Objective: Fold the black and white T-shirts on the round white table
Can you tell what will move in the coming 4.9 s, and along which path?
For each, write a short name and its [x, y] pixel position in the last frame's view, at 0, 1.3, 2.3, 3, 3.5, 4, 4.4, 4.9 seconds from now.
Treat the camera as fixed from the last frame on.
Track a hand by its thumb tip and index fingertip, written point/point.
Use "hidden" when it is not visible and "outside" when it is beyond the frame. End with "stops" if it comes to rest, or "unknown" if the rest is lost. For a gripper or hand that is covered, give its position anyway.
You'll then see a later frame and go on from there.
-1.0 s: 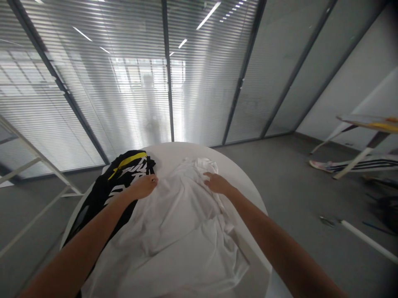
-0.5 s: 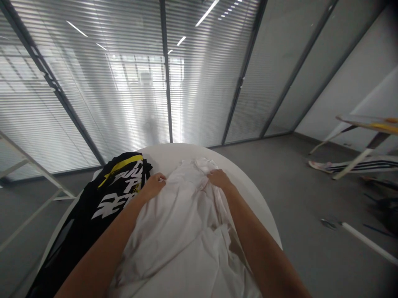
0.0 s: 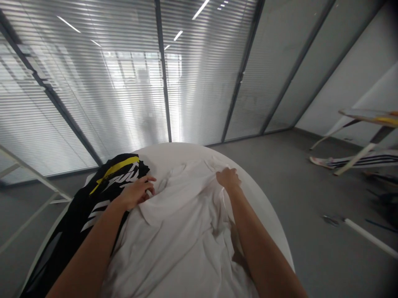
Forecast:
white T-shirt: [180, 232] [175, 229] [175, 228] [173, 227] stops

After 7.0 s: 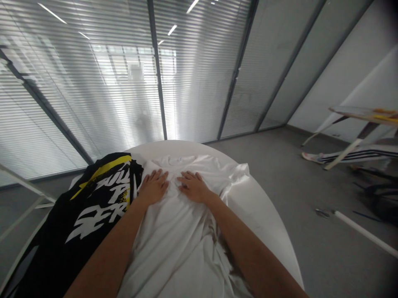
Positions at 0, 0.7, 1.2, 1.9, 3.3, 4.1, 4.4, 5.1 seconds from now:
right hand: [180, 186]/[177, 178] [209, 172]/[207, 165] [209, 173]/[206, 172] [204, 171]/[203, 164] [240, 170]/[245, 167] [242, 161]/[244, 157] [240, 160]/[244, 152] [213, 183]/[207, 172]

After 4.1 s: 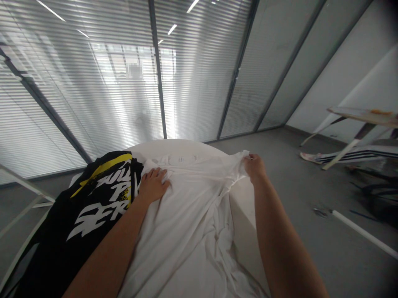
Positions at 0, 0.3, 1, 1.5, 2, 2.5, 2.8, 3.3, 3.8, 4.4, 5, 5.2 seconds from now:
right hand: [243, 159]/[245, 156] [242, 158]/[245, 151] [214, 182]/[208, 170] [220, 174]/[220, 172] [211, 169]/[209, 163] [217, 172]/[222, 165] [226, 187]/[218, 176] [227, 182]/[221, 167] [214, 164]/[212, 156] [207, 168]/[209, 161] [217, 165]/[220, 160] [219, 169]/[223, 170]

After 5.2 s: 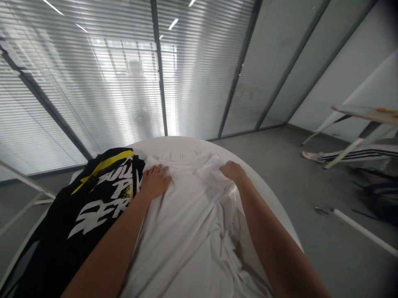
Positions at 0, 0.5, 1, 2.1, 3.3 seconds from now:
left hand: [169, 176]/[168, 168] [161, 171]/[160, 164] [164, 174]/[162, 166] [162, 169]/[163, 165] [169, 162]/[170, 164]
right hand: [222, 167]/[226, 168] [222, 171]/[219, 165] [218, 165]/[219, 167] [216, 159]/[210, 147] [193, 193]/[192, 190]

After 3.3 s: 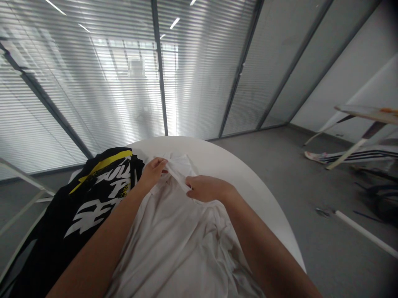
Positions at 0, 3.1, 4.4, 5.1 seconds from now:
white T-shirt: [177, 228] [168, 231] stops
left hand: [167, 162]/[168, 164] [155, 177]/[159, 173] [155, 185]/[162, 173] [152, 183]/[159, 171]
right hand: [190, 194]/[190, 191] [179, 182]/[180, 171] [195, 160]/[194, 154] [186, 171]/[186, 164]

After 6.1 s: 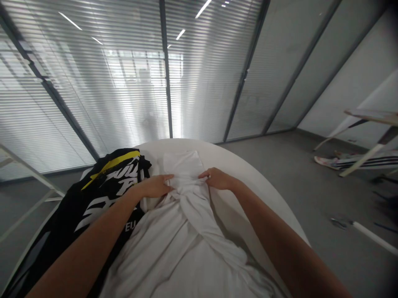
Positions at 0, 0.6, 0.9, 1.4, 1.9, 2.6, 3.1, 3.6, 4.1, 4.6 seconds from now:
white T-shirt: [180, 232] [182, 223] [185, 224] [187, 205] [188, 209] [198, 226] [190, 232] [190, 240] [188, 234] [192, 232]
right hand: [209, 182]/[199, 178] [199, 191]/[192, 178] [202, 199]/[190, 184] [203, 176]/[203, 168] [211, 215]/[216, 182] [243, 224]/[242, 199] [205, 243]/[196, 233] outside [202, 248]/[193, 239] [210, 211]/[208, 204]

